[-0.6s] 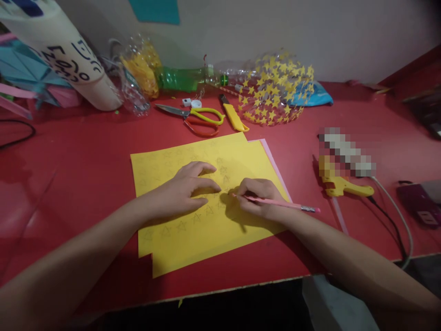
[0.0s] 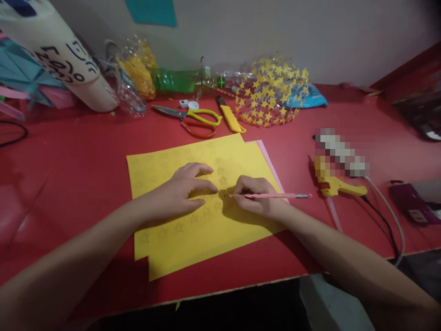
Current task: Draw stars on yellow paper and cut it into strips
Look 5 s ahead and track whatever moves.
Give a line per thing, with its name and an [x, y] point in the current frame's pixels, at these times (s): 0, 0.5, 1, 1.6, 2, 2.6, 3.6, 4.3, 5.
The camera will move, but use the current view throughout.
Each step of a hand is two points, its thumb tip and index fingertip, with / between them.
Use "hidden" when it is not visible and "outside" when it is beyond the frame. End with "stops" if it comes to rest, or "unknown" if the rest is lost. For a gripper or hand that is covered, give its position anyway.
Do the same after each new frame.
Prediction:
pink pencil: [270, 196] [280, 188] [275, 192] [267, 199] [267, 200] [269, 199] [274, 200] [267, 204] [272, 206]
right hand: [235, 197]/[241, 199] [239, 187]/[243, 187] [236, 199]/[239, 200] [233, 204]/[237, 208] [232, 205]/[236, 209] [232, 198]/[238, 202] [239, 204]/[247, 206] [230, 205]/[236, 208] [236, 202]/[240, 206]

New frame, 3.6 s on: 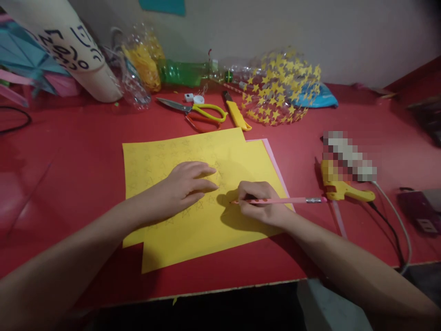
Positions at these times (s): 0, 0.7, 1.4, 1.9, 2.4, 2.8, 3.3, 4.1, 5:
pink pencil: [278, 200] [271, 204] [275, 206] [279, 207] [274, 217] [272, 207] [279, 196] [279, 184] [261, 162]
yellow paper sheet with drawn stars: [190, 183] [190, 183] [190, 183] [190, 183] [190, 183] [190, 183] [190, 183] [180, 209] [184, 214]
left hand: [205, 191]/[216, 192] [205, 191]/[215, 191] [206, 191]/[215, 191] [206, 191]/[215, 190] [205, 191]/[216, 190] [205, 191]/[216, 191] [205, 191]/[215, 190] [201, 207]/[211, 177] [211, 204]/[214, 176]
right hand: [241, 203]/[249, 205] [232, 203]/[239, 207] [238, 200]/[242, 204] [242, 200]/[246, 205] [236, 207]/[242, 216] [232, 207]/[240, 211] [237, 191]/[242, 194] [248, 167]/[240, 173] [233, 162]/[237, 163]

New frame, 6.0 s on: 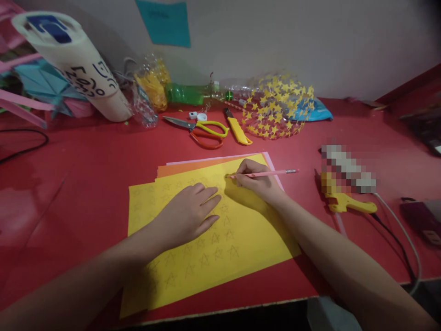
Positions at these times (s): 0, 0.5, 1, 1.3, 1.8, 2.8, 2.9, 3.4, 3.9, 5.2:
pink pencil: [263, 174] [264, 173] [267, 172] [269, 172] [266, 173] [265, 177] [266, 177] [264, 180] [269, 174] [268, 185]
right hand: [235, 176]/[242, 179] [237, 172]/[241, 175] [240, 175]/[244, 176] [242, 176]/[246, 177] [239, 176]/[244, 177] [239, 175]/[245, 178] [240, 174]/[246, 177] [238, 178]/[243, 180] [239, 170]/[243, 175] [238, 187]/[243, 189]

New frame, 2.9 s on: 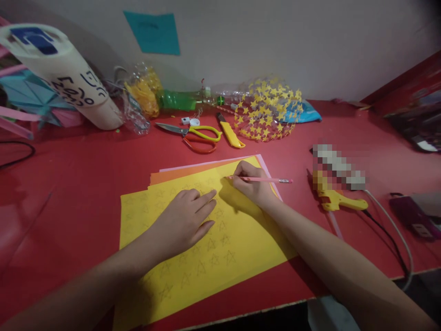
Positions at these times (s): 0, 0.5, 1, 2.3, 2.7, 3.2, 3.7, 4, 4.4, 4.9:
pink pencil: [259, 179] [257, 183] [262, 177] [262, 187] [263, 185] [264, 185] [268, 183] [265, 185] [261, 189] [259, 191]
left hand: [212, 218]/[215, 203] [212, 218]/[215, 203] [212, 218]/[215, 203] [207, 219]/[217, 212] stops
right hand: [234, 178]/[240, 181] [232, 182]/[237, 184] [232, 174]/[237, 178] [232, 191]/[237, 192] [232, 185]/[240, 187] [233, 186]/[241, 188] [237, 189]/[244, 189] [236, 189]/[244, 190] [229, 189]/[237, 192] [228, 190]/[235, 193]

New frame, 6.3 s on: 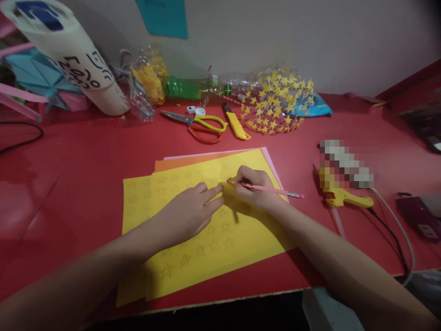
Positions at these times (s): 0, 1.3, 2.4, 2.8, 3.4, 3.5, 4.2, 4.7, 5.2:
pink pencil: [267, 189] [269, 178] [271, 185] [270, 185] [273, 183] [273, 184] [274, 185] [266, 189] [267, 190]
right hand: [236, 184]/[242, 187] [236, 174]/[244, 180] [237, 189]/[243, 191] [237, 185]/[244, 188] [241, 185]/[248, 186] [242, 186]/[249, 187] [242, 188]/[249, 189] [234, 188]/[242, 191] [235, 188]/[243, 191]

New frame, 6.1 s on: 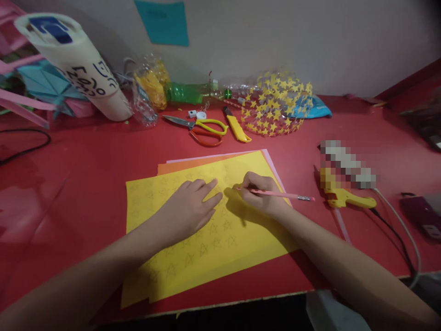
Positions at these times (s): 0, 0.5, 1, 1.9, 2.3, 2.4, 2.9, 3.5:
pink pencil: [275, 194] [272, 199] [284, 181] [273, 193] [272, 194] [272, 193] [271, 192] [277, 192]
yellow paper sheet with drawn stars: [189, 223] [189, 223] [189, 216] stops
left hand: [212, 205]/[219, 196] [212, 205]/[220, 195] [210, 204]/[216, 192] [214, 215]/[219, 193] stops
right hand: [242, 191]/[249, 193] [240, 196]/[246, 199] [245, 176]/[249, 177] [238, 195]/[245, 197] [237, 198]/[243, 199] [237, 197]/[243, 199] [237, 190]/[245, 193] [244, 196]/[250, 197]

